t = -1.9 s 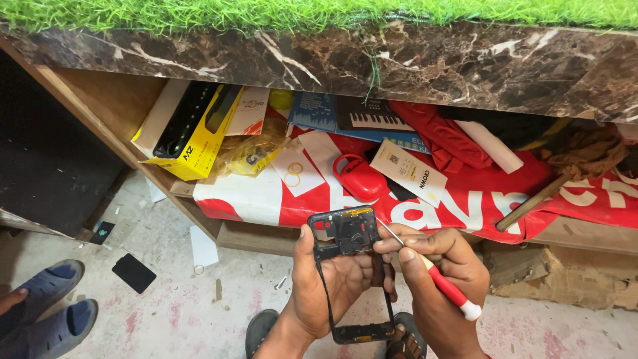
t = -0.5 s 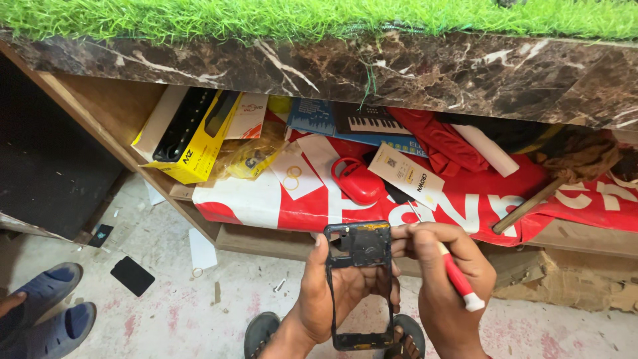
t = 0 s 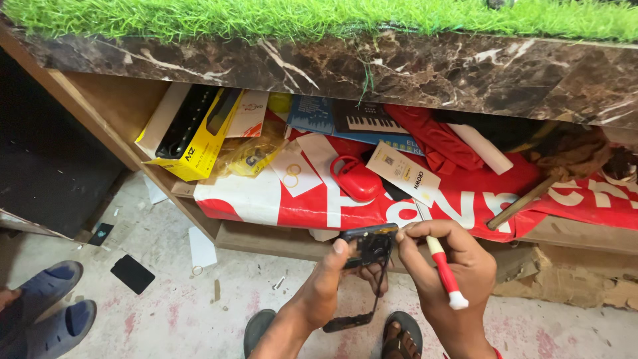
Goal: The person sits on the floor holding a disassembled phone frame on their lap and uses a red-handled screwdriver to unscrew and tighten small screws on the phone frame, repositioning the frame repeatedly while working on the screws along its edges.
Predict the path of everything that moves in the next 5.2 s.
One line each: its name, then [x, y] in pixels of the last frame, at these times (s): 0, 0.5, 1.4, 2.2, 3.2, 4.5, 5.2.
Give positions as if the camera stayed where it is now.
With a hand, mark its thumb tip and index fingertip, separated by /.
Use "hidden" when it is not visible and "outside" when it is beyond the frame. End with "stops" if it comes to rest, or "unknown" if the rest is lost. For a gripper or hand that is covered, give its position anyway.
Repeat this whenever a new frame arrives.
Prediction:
black phone frame: [357, 275] [365, 277] [343, 260] [346, 264] stops
red-handled screwdriver: [440, 259] [449, 251] [421, 257] [411, 260] [407, 261] stops
left hand: [339, 241]/[387, 262] [354, 244]/[392, 269] [293, 213]/[382, 233] [292, 220]/[380, 240] [295, 224]/[379, 241] stops
right hand: [406, 239]/[412, 233] [408, 234]/[420, 226] [399, 245]/[410, 236] [391, 249]/[400, 244] [389, 249]/[398, 247] stops

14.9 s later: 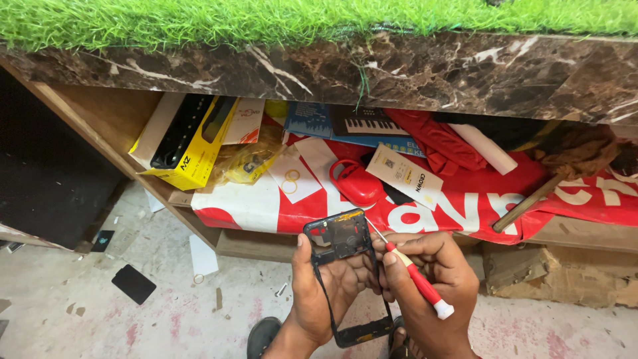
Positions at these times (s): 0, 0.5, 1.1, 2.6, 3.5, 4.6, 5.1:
red-handled screwdriver: [412, 269] [414, 274] [413, 272] [419, 275] stops
right hand: [392, 257]/[400, 250] [394, 259]/[400, 254] [388, 261]/[392, 251] [397, 260]/[402, 256] [400, 263]/[407, 257] [399, 261]/[408, 258] [404, 258]/[406, 255]

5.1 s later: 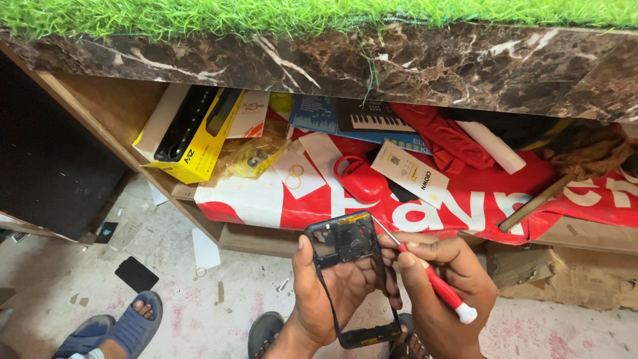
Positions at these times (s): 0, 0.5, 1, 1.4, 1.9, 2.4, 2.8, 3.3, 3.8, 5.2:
black phone frame: [354, 278] [353, 278] [354, 276] [363, 280] [367, 273] [376, 260] [353, 269] [361, 279] [374, 258] [355, 276]
red-handled screwdriver: [428, 272] [427, 272] [459, 272] [452, 258] [441, 245] [439, 238] [438, 242] [439, 251] [435, 244] [445, 249]
left hand: [292, 235]/[387, 244] [294, 233]/[389, 248] [296, 232]/[391, 248] [324, 249]/[395, 263] [349, 269]/[393, 258] [372, 276]/[374, 255] [315, 229]/[382, 253] [321, 236]/[389, 268] [365, 262]/[374, 268] [308, 223]/[386, 263]
right hand: [409, 256]/[411, 254] [406, 256]/[409, 254] [460, 249]/[432, 229] [405, 242]/[421, 226] [405, 237]/[416, 224] [408, 236]/[418, 216] [404, 238]/[417, 220] [401, 238]/[414, 225] [402, 236]/[412, 225] [408, 236]/[414, 223]

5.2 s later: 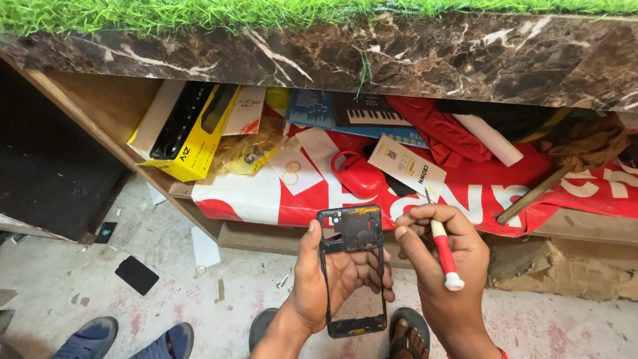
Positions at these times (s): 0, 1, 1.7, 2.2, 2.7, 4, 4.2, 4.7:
red-handled screwdriver: [442, 242] [426, 255] [425, 254] [425, 250] stops
left hand: [304, 219]/[384, 257] [319, 224]/[393, 257] [320, 224]/[395, 258] [322, 226]/[392, 262] [317, 225]/[392, 260] [321, 225]/[394, 259] [322, 226]/[391, 260] [317, 225]/[392, 259]
right hand: [405, 229]/[411, 217] [404, 246]/[411, 239] [403, 248]/[411, 242] [406, 246]/[409, 240] [411, 242]/[413, 238] stops

